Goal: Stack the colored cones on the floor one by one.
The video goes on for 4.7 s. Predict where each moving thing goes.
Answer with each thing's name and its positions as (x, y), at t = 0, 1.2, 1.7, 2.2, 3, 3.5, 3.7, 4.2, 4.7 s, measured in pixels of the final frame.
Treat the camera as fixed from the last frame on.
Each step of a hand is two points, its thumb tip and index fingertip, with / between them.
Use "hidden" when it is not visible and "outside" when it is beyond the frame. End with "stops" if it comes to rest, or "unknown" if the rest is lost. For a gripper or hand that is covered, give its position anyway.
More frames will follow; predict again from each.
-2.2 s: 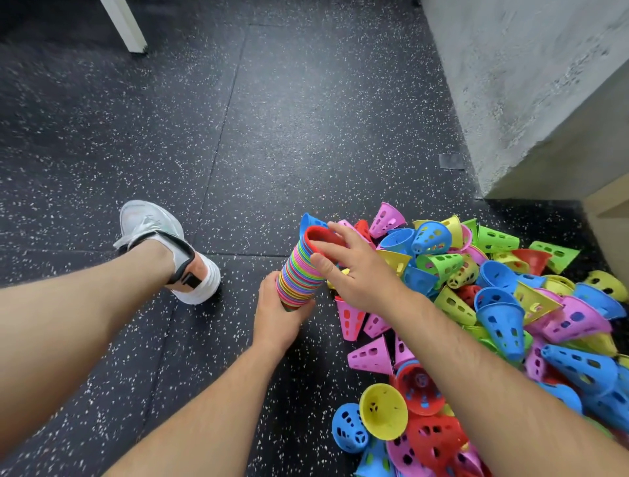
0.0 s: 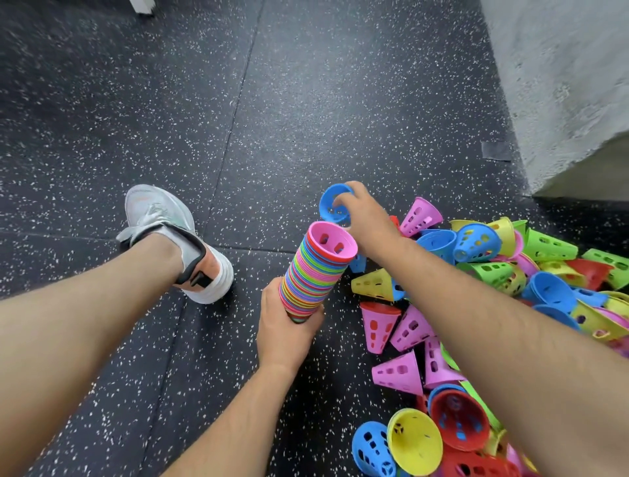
tall stack of multicolored cones: (313, 273) (335, 272) (319, 270) (322, 267) (324, 264) (328, 264) (329, 264) (332, 263) (335, 264)
blue perforated cone: (335, 204) (373, 250) (333, 243) (337, 241) (338, 233) hidden hidden hidden hidden
blue perforated cone: (359, 263) (359, 263) (359, 263) (374, 247) (409, 210) (361, 242) (353, 236) (356, 235) (361, 235)
red perforated cone: (394, 222) (394, 222) (394, 222) (394, 222) (394, 222) (394, 222) (394, 222) (382, 225) (434, 214)
left hand: (320, 310)/(292, 283) (339, 314)/(329, 293) (329, 305)/(306, 276) (327, 301)/(305, 272) (331, 301)/(309, 272) stops
right hand: (332, 225)/(338, 207) (362, 275)/(365, 244) (376, 226)/(368, 229) (361, 239)/(352, 228) (425, 235)/(423, 226) (359, 285)/(369, 256) (391, 242)/(383, 236) (385, 232)/(394, 230) (424, 223)/(462, 194)

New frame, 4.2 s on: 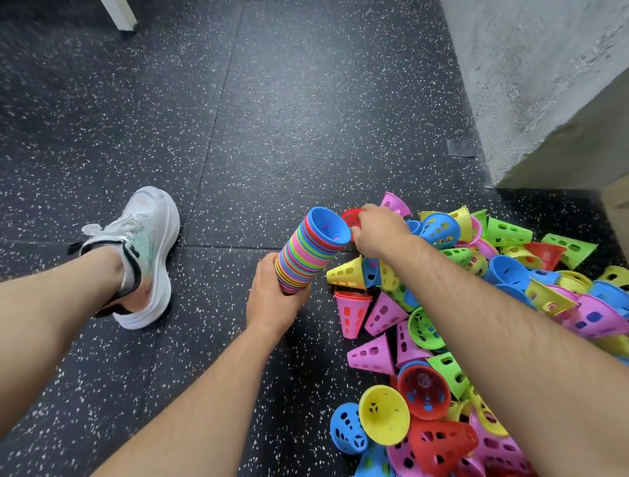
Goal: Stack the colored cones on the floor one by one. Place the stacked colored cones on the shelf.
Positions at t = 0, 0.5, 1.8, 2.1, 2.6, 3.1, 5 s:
tall stack of multicolored cones: (306, 255) (308, 255) (307, 253) (304, 254) (302, 254) (359, 234) hidden
red perforated cone: (352, 218) (391, 202) (328, 226) (325, 226) hidden hidden hidden
pink perforated cone: (395, 205) hidden (378, 210) (351, 187) (323, 220) (392, 189) hidden
left hand: (306, 288)/(284, 260) (309, 288)/(286, 260) (309, 285)/(289, 259) (309, 288)/(287, 262) (309, 289)/(287, 263) (360, 276)/(338, 242) unknown
right hand: (355, 224)/(364, 222) (380, 210)/(414, 184) (394, 205)/(393, 200) (367, 180)/(367, 185) (307, 264)/(320, 237) (382, 245)/(371, 172) unknown

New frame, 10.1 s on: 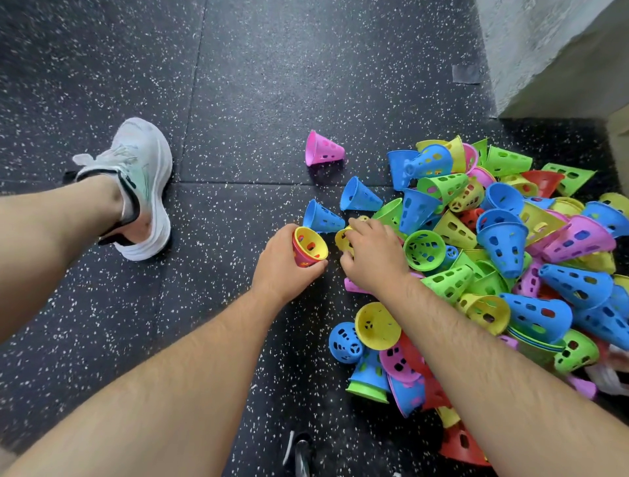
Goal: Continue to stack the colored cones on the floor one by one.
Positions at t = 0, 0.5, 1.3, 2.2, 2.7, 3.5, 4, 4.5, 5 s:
nested pink and red cones: (306, 255) (314, 255) (309, 193) (305, 193) (328, 255) (321, 323) (315, 323) (314, 320) (320, 319)
yellow perforated cone: (347, 239) (365, 219) (317, 176) (312, 176) hidden hidden hidden hidden hidden
pink perforated cone: (322, 149) (322, 149) (322, 149) (340, 79) (383, 296) (357, 428) (348, 421) (347, 414) (355, 455)
nested yellow and blue cones: (377, 326) (377, 326) (377, 326) (377, 326) (377, 326) (367, 324) (375, 315) (382, 305) (355, 309)
left hand: (326, 263)/(306, 238) (336, 266)/(319, 237) (336, 197)/(311, 168) (330, 194)/(305, 169) (359, 275)/(342, 238) (339, 352)/(327, 316) (333, 349)/(321, 318) (332, 345)/(320, 313) (346, 350)/(336, 311)
right hand: (345, 250)/(348, 233) (346, 232)/(378, 199) (343, 169)/(347, 152) (342, 139)/(345, 137) (351, 266)/(352, 246) (374, 353)/(362, 297) (364, 338)/(386, 283) (357, 328)/(390, 287) (352, 327)/(367, 283)

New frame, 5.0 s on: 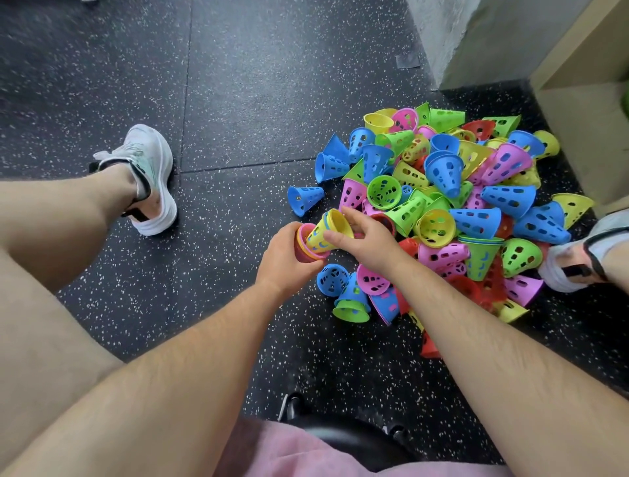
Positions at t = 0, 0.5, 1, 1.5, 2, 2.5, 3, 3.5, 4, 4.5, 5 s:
nested pink and red cones: (305, 251) (298, 257) (288, 268) (280, 265) (299, 263) (304, 272) (302, 288) (297, 275) (294, 259) (274, 245) (278, 243)
nested yellow and blue cones: (328, 231) (311, 245) (300, 258) (289, 251) (306, 250) hidden hidden hidden hidden hidden hidden
blue perforated cone: (332, 279) (332, 279) (324, 280) (326, 249) (325, 236) (318, 258) (314, 275) (307, 260) hidden hidden hidden
nested green and blue cones: (352, 303) (352, 303) (352, 303) (352, 303) (352, 303) (352, 303) (345, 306) (344, 238) (307, 240) (281, 230) (284, 226)
blue perforated cone: (305, 200) (305, 200) (305, 200) (305, 200) (305, 200) (305, 200) (305, 200) (305, 200) (305, 200) (300, 204) (312, 180)
left hand: (325, 262)/(314, 235) (319, 269)/(303, 242) (305, 281)/(290, 256) (296, 275)/(279, 250) (319, 272)/(311, 259) (332, 284)/(316, 260) (320, 299)/(311, 279) (315, 283)/(306, 264) (316, 264)/(306, 247) (293, 247)/(277, 228) (299, 240)/(276, 224)
right hand: (324, 235)/(337, 212) (331, 249)/(331, 238) (325, 282)/(327, 254) (322, 259)/(336, 239) (311, 235)/(334, 219) (312, 282)/(327, 237) (355, 310)/(356, 306) (356, 229)/(347, 212) (303, 248)/(313, 221) (318, 214)/(302, 203) (315, 191)/(320, 191)

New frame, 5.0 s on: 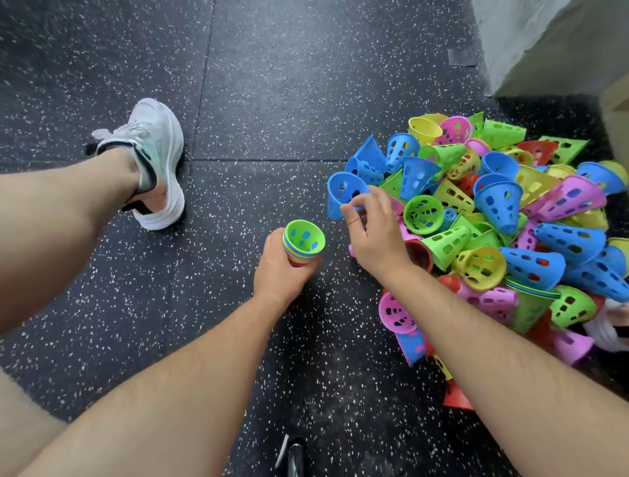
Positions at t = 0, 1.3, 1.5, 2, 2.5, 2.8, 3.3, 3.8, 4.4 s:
nested pink and red cones: (297, 260) (310, 228) (309, 226) (312, 227) (316, 225) (324, 215) (325, 213) (327, 216) (327, 211)
blue perforated cone: (345, 194) (318, 206) (318, 204) (320, 206) hidden hidden hidden hidden hidden
blue perforated cone: (362, 170) (353, 175) (352, 174) (349, 178) (329, 209) (335, 200) (338, 196) hidden hidden
blue perforated cone: (371, 151) (371, 151) (371, 151) (371, 151) (371, 151) (360, 157) (361, 164) (353, 189) (340, 195)
left hand: (320, 260)/(296, 238) (330, 232)/(312, 204) (331, 231)/(311, 204) (333, 233)/(315, 204) (335, 233)/(324, 206) (343, 221)/(327, 197) (345, 216)/(328, 195) (346, 223)/(332, 196) (347, 218)/(330, 195)
right hand: (349, 209)/(353, 209) (365, 183)/(357, 172) (363, 181)/(357, 174) (339, 195)/(358, 181) (325, 221)/(340, 192) (359, 170)/(359, 153) (356, 175)/(368, 163) (347, 193)/(360, 194) (360, 153)/(368, 137)

